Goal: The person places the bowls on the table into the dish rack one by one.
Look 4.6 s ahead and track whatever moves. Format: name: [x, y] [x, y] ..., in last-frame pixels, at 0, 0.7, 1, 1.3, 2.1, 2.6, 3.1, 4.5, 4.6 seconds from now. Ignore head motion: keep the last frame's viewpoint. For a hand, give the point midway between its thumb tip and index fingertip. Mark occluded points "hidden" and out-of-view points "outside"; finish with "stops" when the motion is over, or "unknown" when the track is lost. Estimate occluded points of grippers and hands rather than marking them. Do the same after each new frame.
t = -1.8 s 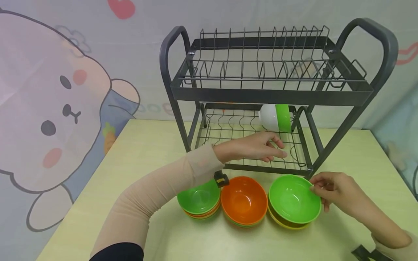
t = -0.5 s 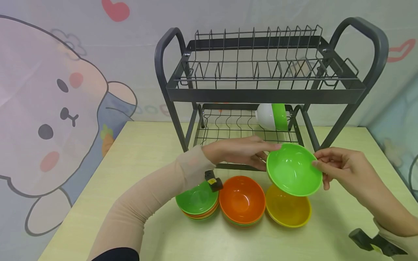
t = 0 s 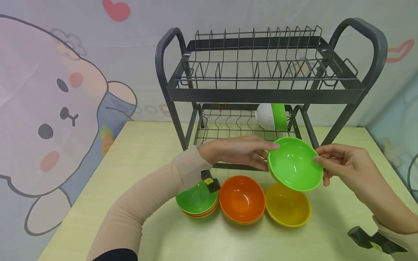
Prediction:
green plastic bowl: [295, 165] [290, 156] [281, 147] [272, 140] [250, 119] [245, 118] [242, 117] [250, 117] [250, 117]
left hand: [272, 153] [269, 145] [263, 137] [256, 131] [240, 112] [235, 109] [235, 108] [244, 107] [244, 107]
right hand: [305, 156] [319, 145] [324, 129] [318, 124] [329, 124] stops

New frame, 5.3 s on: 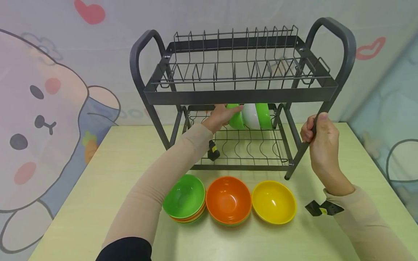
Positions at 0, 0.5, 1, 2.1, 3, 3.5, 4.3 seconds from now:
left hand: [230, 105] [232, 105] [234, 105] [230, 108] [231, 114] [234, 125] [245, 143]

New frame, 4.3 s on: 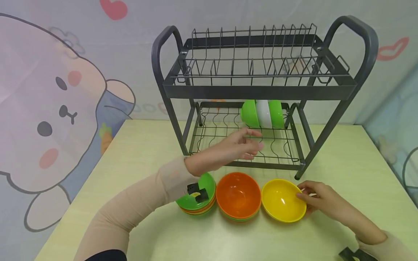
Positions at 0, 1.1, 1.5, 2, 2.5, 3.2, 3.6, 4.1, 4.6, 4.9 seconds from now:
yellow plastic bowl: [284, 201] [289, 196] [291, 190] [290, 181] [289, 172] [278, 158] [263, 146] [247, 134] [238, 127] [232, 125]
left hand: [258, 140] [259, 154] [259, 155] [262, 160] [264, 162] [256, 151] [243, 141] [232, 131] [222, 123] [219, 119]
right hand: [288, 191] [292, 185] [295, 178] [297, 170] [297, 161] [304, 151] [320, 142] [313, 125] [319, 123] [319, 123]

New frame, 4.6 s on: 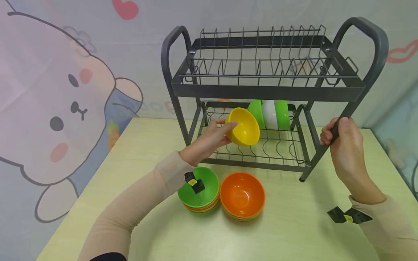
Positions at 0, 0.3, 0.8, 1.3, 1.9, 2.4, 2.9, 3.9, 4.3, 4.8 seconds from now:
yellow plastic bowl: [243, 127] [238, 124] [233, 119] [234, 116] [233, 114] [236, 114] [239, 114] [243, 114] stops
left hand: [228, 122] [225, 119] [225, 114] [227, 109] [227, 107] [231, 104] [234, 103] [241, 103] stops

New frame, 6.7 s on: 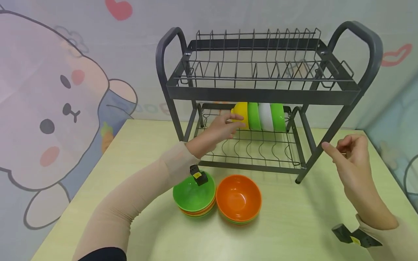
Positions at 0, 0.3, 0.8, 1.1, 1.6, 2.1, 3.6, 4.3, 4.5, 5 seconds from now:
orange plastic bowl: [238, 198] [238, 198] [238, 198] [238, 198] [238, 198] [240, 198] [247, 170] [240, 151] [238, 146] [233, 133]
left hand: [240, 123] [242, 131] [237, 146] [233, 153] [229, 156] [228, 158] [229, 155] [222, 142] [220, 137] [216, 126]
right hand: [321, 144] [298, 161] [266, 177] [255, 180] [248, 184] [249, 182] [258, 158] [292, 148] [309, 142] [324, 124]

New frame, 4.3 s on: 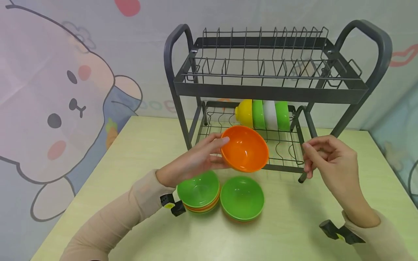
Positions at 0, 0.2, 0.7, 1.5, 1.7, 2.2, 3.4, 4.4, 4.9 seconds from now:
orange plastic bowl: [244, 149] [242, 143] [238, 130] [230, 118] [229, 116] [224, 114] [225, 113] [228, 112] [230, 112]
left hand: [227, 139] [225, 134] [221, 124] [216, 111] [216, 110] [215, 106] [216, 99] [220, 101] [223, 101]
right hand: [297, 146] [313, 141] [329, 124] [320, 127] [328, 127] stops

